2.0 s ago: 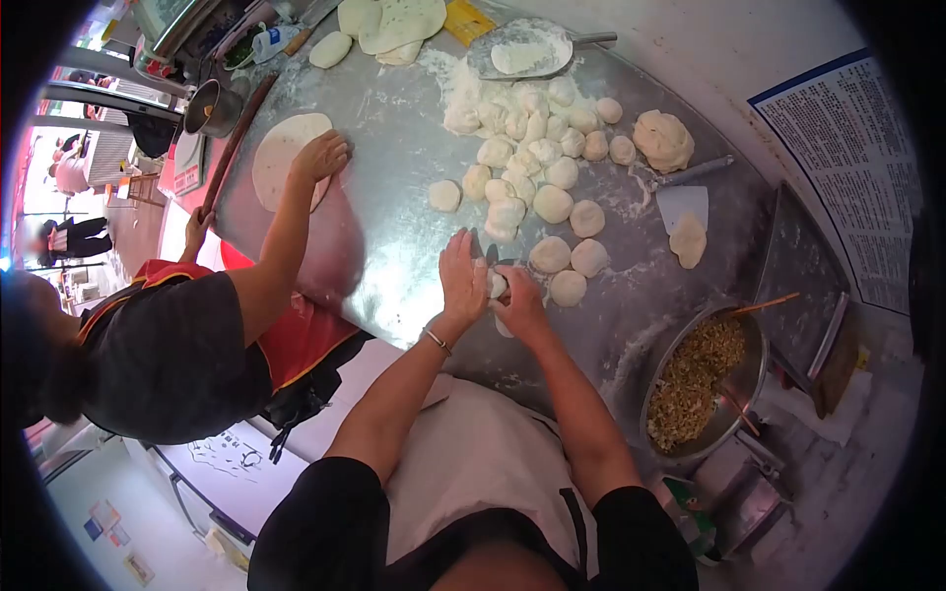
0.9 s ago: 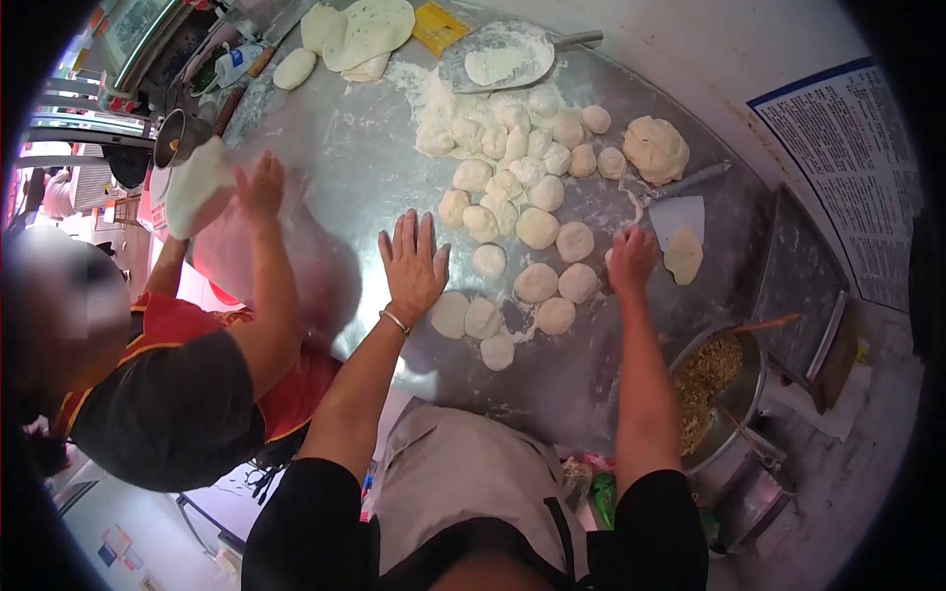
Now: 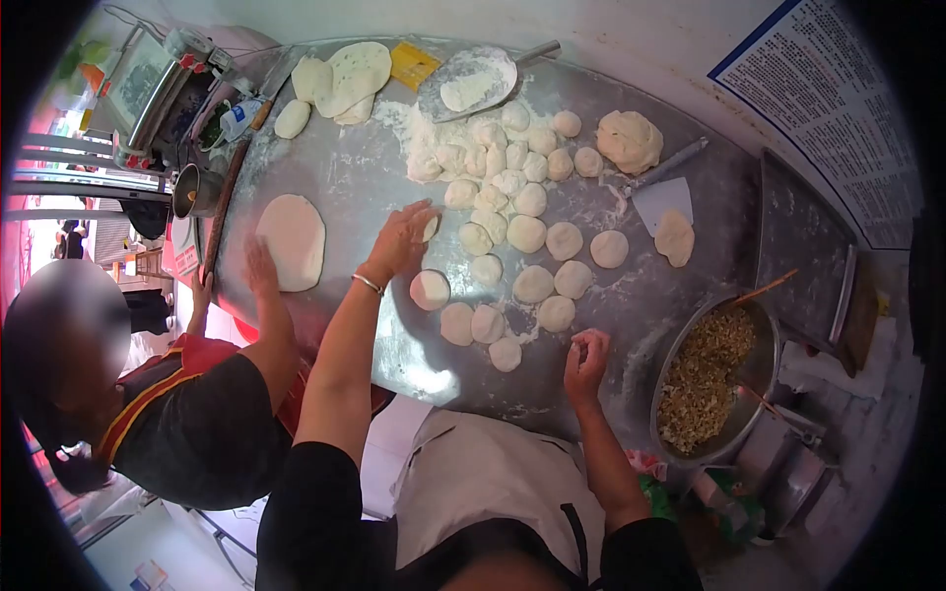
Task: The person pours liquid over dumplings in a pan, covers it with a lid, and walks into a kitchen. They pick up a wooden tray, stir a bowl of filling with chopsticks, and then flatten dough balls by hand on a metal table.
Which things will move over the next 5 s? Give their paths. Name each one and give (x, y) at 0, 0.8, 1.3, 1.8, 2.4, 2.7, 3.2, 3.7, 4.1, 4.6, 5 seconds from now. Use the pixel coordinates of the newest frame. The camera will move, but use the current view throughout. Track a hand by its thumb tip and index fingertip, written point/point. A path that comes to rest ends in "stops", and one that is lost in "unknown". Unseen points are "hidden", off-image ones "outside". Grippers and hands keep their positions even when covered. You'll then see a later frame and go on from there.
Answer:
left hand: (424, 245)/(436, 214) (471, 251)/(453, 216) (447, 275)/(427, 244) (467, 288)/(460, 254) (463, 238)/(460, 207) (454, 266)/(469, 236) (496, 230)/(476, 191) (503, 250)/(502, 209) (519, 229)/(520, 191) (512, 208)/(522, 181) (469, 175)/(468, 140)
right hand: (576, 345)/(577, 340) (486, 298)/(486, 277) (483, 253)/(469, 232) (476, 304)/(477, 268) (532, 249)/(539, 230) (510, 216)/(492, 199) (559, 229)/(570, 220) (568, 177)/(577, 157) (564, 198)/(568, 188) (546, 188)/(552, 181) (578, 160)/(580, 150)

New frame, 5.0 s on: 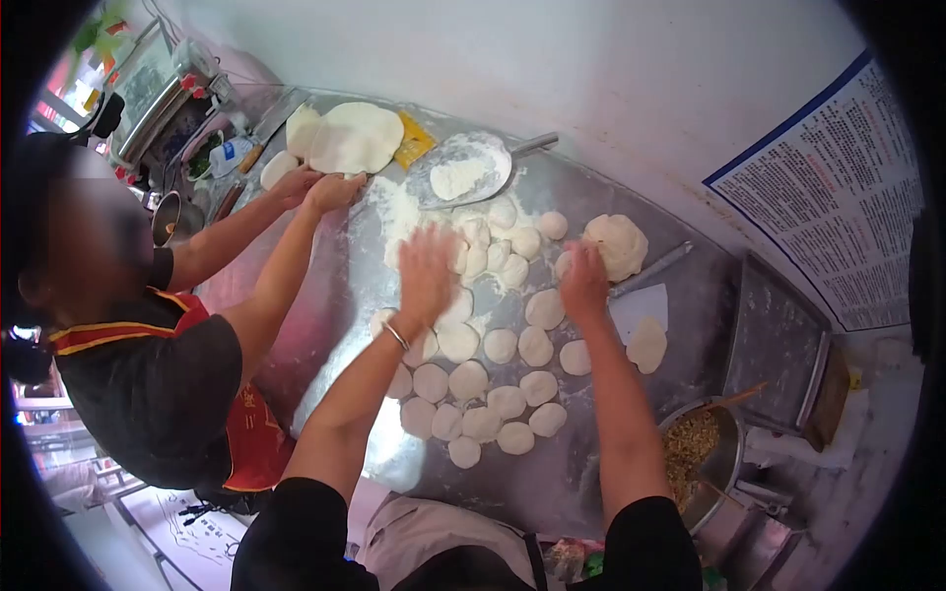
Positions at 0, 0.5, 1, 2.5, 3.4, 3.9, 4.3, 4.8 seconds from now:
left hand: (448, 273)/(452, 237) (414, 258)/(405, 225) (437, 269)/(434, 246) (330, 462)/(348, 461) (326, 457)/(342, 458) (322, 460)/(339, 457) (326, 458)/(341, 457) (326, 458)/(345, 451)
right hand: (560, 268)/(564, 257) (556, 273)/(564, 266) (503, 281)/(513, 267) (518, 258)/(528, 253) (500, 253)/(498, 230) (519, 216)/(534, 193) (482, 249)/(489, 220) (363, 388)/(357, 371)

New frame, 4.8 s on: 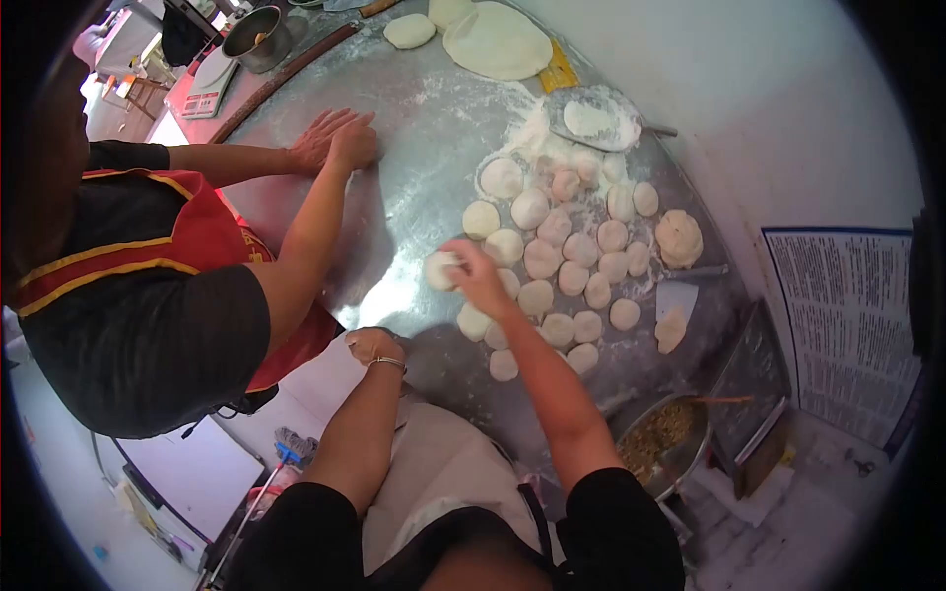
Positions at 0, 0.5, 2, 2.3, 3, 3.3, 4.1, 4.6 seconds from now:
round dough piece: (442, 269) (433, 295) (434, 281) (435, 285) (436, 280) (438, 284) hidden hidden
left hand: (347, 337)/(366, 335) (434, 312)/(429, 284) (435, 302)/(415, 266) (436, 307)/(420, 268) (438, 300)/(424, 266) (440, 279)/(423, 261) (494, 371)/(483, 368) (575, 293)/(569, 293)
right hand: (449, 272)/(446, 253) (534, 359)/(535, 349) (560, 243)/(592, 221) (554, 433)/(570, 416) (615, 508)/(634, 502) (626, 503)/(644, 495) (547, 409)/(570, 388) (620, 282)/(643, 258)

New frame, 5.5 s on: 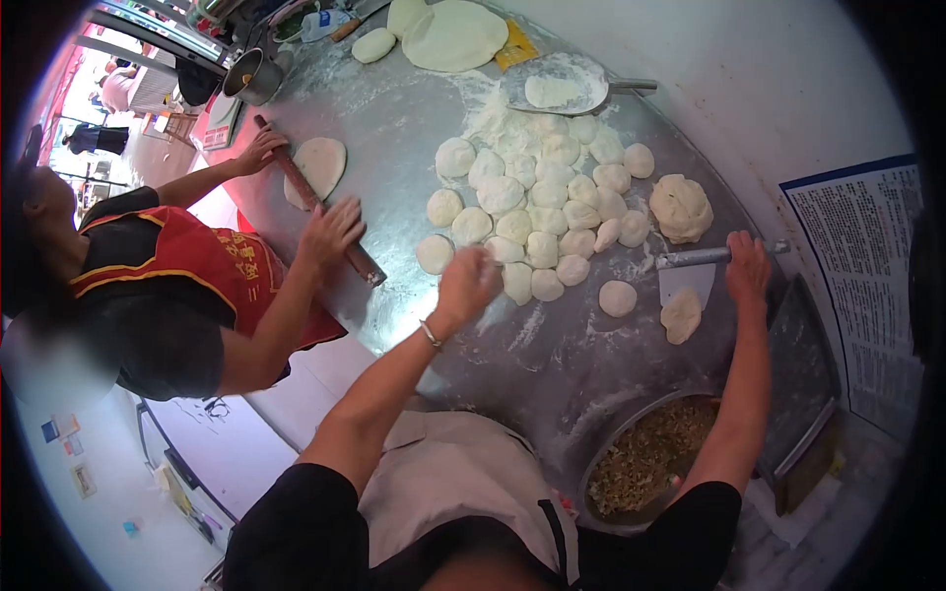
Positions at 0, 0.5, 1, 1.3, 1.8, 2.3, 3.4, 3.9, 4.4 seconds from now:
metal rolling pin: (720, 254) (520, 349) (508, 408) (509, 396) (512, 400) (512, 395) (527, 383) (542, 371) (516, 393)
flat irregular dough scrap: (680, 315) (680, 315) (680, 315) (680, 315) (695, 333) (711, 313) stops
round dough piece: (616, 298) (616, 298) (616, 298) (616, 298) (612, 303) (607, 307) (495, 336) (502, 345) (481, 348)
left hand: (494, 265)/(479, 249) (492, 216)/(488, 195) (499, 276)/(502, 264) (650, 297)/(668, 286) (707, 329)/(713, 318) (612, 312)/(626, 302) (497, 342)/(507, 331) (503, 339)/(510, 325) (492, 336)/(493, 328)
right hand: (737, 252)/(733, 244) (536, 361)/(536, 358) (507, 421)/(511, 413) (513, 411)/(514, 404) (520, 408)/(519, 404) (517, 408)/(517, 402) (514, 388)/(530, 366) (527, 340)/(559, 324) (502, 375)/(536, 357)

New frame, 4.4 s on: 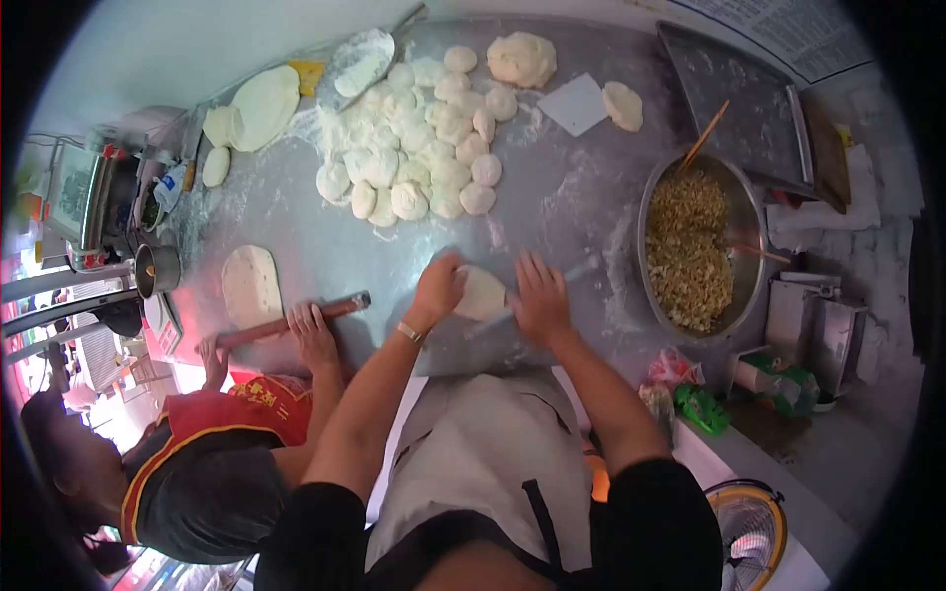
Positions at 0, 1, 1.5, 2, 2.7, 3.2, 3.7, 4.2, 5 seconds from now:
metal rolling pin: (534, 297) (536, 314) (529, 308) (536, 323) (527, 272) (524, 268) (523, 288) (525, 311) (506, 281)
round dough piece: (477, 293) (482, 299) (478, 308) (530, 255) (592, 166) stops
round dough piece: (476, 198) (476, 198) (476, 198) (476, 198) (486, 290) (481, 296) (480, 298) (468, 304) (475, 299)
left hand: (474, 272)/(470, 268) (471, 301)/(472, 290) (466, 293)/(464, 284) (522, 236)/(515, 231) (490, 281)/(485, 271) (483, 282)/(475, 281) (466, 286)/(465, 284) (456, 291)/(459, 280) (468, 291)/(465, 289)
right hand: (510, 294)/(520, 256) (517, 308)/(526, 270) (513, 293)/(521, 256) (534, 338)/(530, 318) (494, 247)/(502, 207) (485, 242)/(493, 207) (499, 283)/(505, 246) (508, 309)/(512, 273) (477, 256)/(487, 218)

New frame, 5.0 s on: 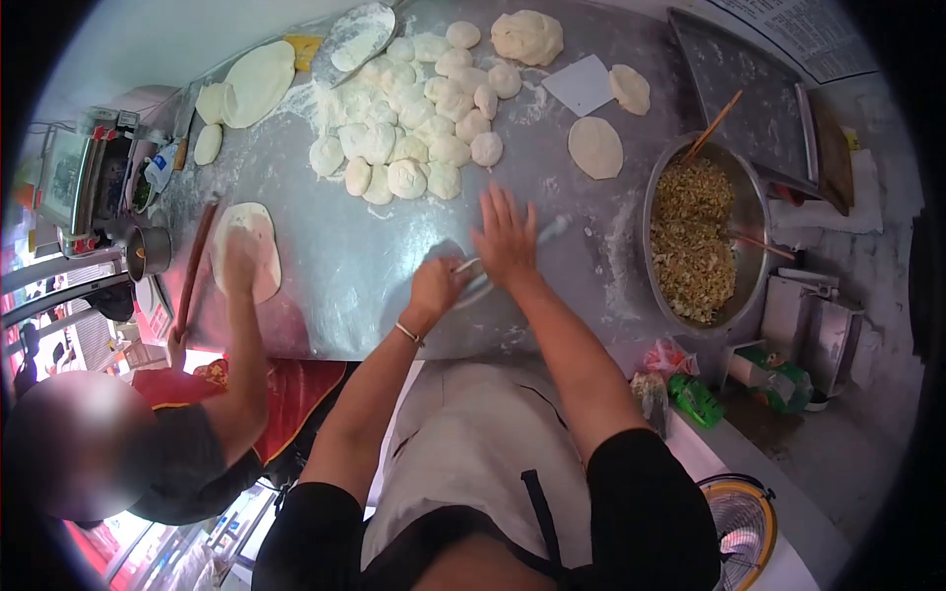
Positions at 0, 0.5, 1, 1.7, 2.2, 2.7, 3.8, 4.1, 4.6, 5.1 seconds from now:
metal rolling pin: (506, 263) (536, 313) (540, 282) (520, 241) (521, 238) (514, 244) (526, 299) (534, 290) (543, 268) (526, 260)
round dough piece: (471, 281) (499, 263) (570, 114) (570, 114) (570, 114) (570, 114) (570, 114) hidden hidden hidden
round dough piece: (486, 148) (486, 148) (490, 229) (474, 271) (475, 264) (467, 263) (468, 282) (571, 133) stops
round dough piece: (449, 151) (449, 151) (449, 151) (449, 151) (449, 151) (449, 151) (449, 151) (450, 151) (486, 280) (474, 275)
left hand: (465, 272)/(462, 270) (493, 235)/(495, 233) (497, 227)/(489, 215) (475, 258)/(468, 252) (468, 256)/(463, 247) (462, 251)/(456, 242) (487, 263)/(484, 247) (469, 151)/(467, 130) (487, 284)/(484, 269) (471, 276)/(469, 262)
right hand: (475, 237)/(487, 197) (533, 331)/(528, 303) (525, 299)/(527, 269) (479, 218)/(491, 180) (474, 212)/(490, 173) (478, 221)/(491, 185) (506, 320)/(506, 287) (523, 303)/(514, 294) (504, 279)/(508, 238) (486, 245)/(490, 210)

